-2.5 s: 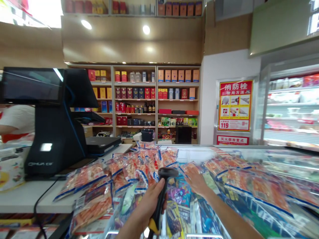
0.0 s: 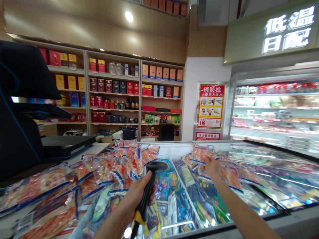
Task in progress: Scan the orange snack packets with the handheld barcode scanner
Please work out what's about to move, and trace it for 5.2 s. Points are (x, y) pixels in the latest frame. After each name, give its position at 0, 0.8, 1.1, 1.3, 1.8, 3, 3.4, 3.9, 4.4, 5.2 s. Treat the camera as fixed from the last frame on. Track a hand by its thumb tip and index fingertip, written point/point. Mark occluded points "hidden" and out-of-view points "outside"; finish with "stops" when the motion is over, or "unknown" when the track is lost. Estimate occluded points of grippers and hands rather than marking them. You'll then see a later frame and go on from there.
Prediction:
black and yellow barcode scanner: (149, 186) (119, 195) (109, 198) (105, 201) (100, 203) (130, 195) (142, 200) (149, 197) (150, 196) (142, 197)
orange snack packet: (149, 154) (149, 154) (149, 154) (143, 160) (141, 163) (174, 181) (182, 161) (182, 161) (186, 160) (181, 173)
left hand: (152, 171)/(154, 186) (124, 180)/(126, 195) (113, 182)/(115, 199) (112, 183)/(113, 200) (108, 184)/(108, 200) (134, 180)/(135, 196) (145, 184)/(146, 202) (152, 180)/(153, 199) (152, 178)/(154, 195) (147, 182)/(148, 196)
right hand: (207, 158)/(205, 158) (163, 161)/(163, 160) (138, 160)/(142, 155) (145, 157)/(145, 156) (146, 156)/(147, 155) (177, 173)/(182, 182) (186, 161)/(184, 162) (186, 161)/(185, 163) (190, 160)/(189, 162) (177, 181)/(176, 171)

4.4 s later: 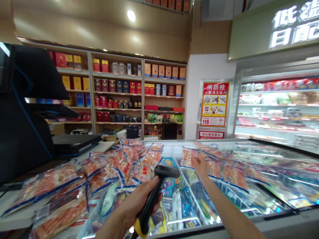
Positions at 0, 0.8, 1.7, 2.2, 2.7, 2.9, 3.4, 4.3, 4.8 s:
black and yellow barcode scanner: (157, 191) (149, 192) (148, 191) (151, 188) (146, 186) (143, 187) (131, 188) (95, 205) (115, 197)
orange snack packet: (190, 158) (186, 171) (188, 157) (186, 158) (191, 162) (195, 160) (204, 157) (202, 162) (202, 162)
orange snack packet: hidden hidden hidden hidden (137, 170) (137, 170) (137, 173) (137, 178) (164, 169)
left hand: (159, 175)/(160, 190) (153, 178)/(154, 191) (153, 177)/(154, 193) (157, 173)/(157, 188) (151, 171)/(152, 185) (146, 172)/(148, 187) (134, 175)/(137, 192) (102, 188)/(103, 201) (121, 182)/(122, 198)
right hand: (194, 158)/(193, 160) (181, 179)/(180, 169) (190, 163)/(190, 164) (191, 162)/(189, 163) (197, 164)/(195, 165) (202, 164)/(201, 166) (205, 160)/(207, 157) (143, 190)/(144, 175) (175, 157)/(174, 158)

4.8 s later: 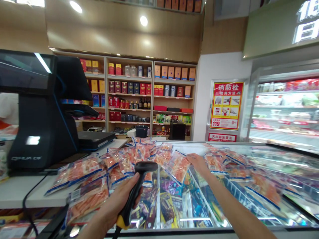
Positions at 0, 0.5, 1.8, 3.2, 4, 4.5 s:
black and yellow barcode scanner: (137, 187) (156, 188) (174, 183) (139, 182) (156, 186) (170, 182)
orange snack packet: (178, 167) (193, 171) (203, 157) (213, 160) stops
orange snack packet: (163, 158) (163, 158) (163, 158) (163, 159) (182, 156) (196, 153)
left hand: (141, 174)/(142, 189) (160, 174)/(161, 189) (177, 168)/(178, 182) (143, 168)/(145, 182) (159, 172)/(160, 186) (174, 169)/(173, 183)
right hand: (187, 157)/(186, 158) (192, 173)/(197, 175) (204, 160)/(203, 160) (171, 158)/(171, 156) (192, 163)/(190, 163) (205, 162)/(204, 161)

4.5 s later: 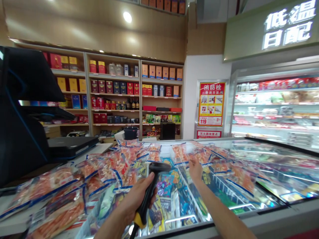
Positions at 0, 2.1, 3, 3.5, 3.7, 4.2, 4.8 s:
black and yellow barcode scanner: (151, 187) (130, 178) (126, 192) (126, 197) (131, 194) (146, 188) (155, 178)
orange snack packet: hidden (154, 160) (162, 165) (173, 162) (177, 161) (185, 158) (203, 151)
left hand: (155, 173)/(155, 188) (131, 176)/(131, 183) (128, 177)/(131, 193) (128, 178)/(132, 192) (134, 177)/(137, 190) (151, 174)/(153, 188) (159, 165)/(161, 178)
right hand: (191, 160)/(189, 160) (154, 163)/(156, 157) (167, 167)/(170, 169) unknown

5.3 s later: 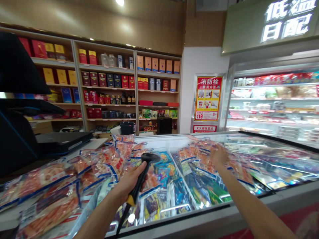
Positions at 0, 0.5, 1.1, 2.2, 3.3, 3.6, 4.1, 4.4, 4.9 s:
black and yellow barcode scanner: (142, 174) (120, 184) (125, 184) (147, 174) (148, 174) (146, 174) (124, 174) (115, 176) (99, 182)
orange snack packet: (149, 181) (148, 181) (147, 178) (181, 149) (179, 149) (178, 148) (196, 142) hidden hidden
orange snack packet: hidden hidden hidden hidden hidden hidden (139, 153) (139, 153) (133, 155)
left hand: (147, 162)/(147, 174) (128, 172)/(128, 187) (130, 171)/(132, 184) (151, 162)/(152, 174) (150, 162)/(155, 171) (148, 161)/(152, 172) (129, 161)/(132, 174) (119, 163)/(122, 178) (104, 169)/(106, 184)
right hand: (211, 147)/(214, 145) (153, 175)/(156, 181) (156, 176)/(157, 181) (187, 152)/(186, 152) (184, 152)/(183, 153) (184, 150)/(183, 150) (201, 141)/(201, 139) (171, 148)/(171, 150) (144, 157)/(143, 160)

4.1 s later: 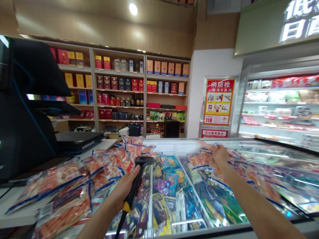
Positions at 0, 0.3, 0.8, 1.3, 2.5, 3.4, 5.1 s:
black and yellow barcode scanner: (137, 179) (128, 181) (112, 186) (127, 187) (140, 185) (162, 180) (106, 192)
orange snack packet: (152, 157) (152, 157) (145, 159) (166, 169) (185, 160) (187, 166) (199, 162)
left hand: (142, 165)/(144, 179) (132, 167)/(134, 183) (117, 172)/(118, 188) (130, 172)/(134, 187) (143, 171)/(146, 185) (164, 166)/(170, 177) (113, 176)/(116, 191)
right hand: (216, 148)/(215, 146) (182, 154)/(182, 155) (154, 161)/(153, 164) (171, 175)/(170, 174) (187, 163)/(186, 160) (189, 166)/(188, 164) unknown

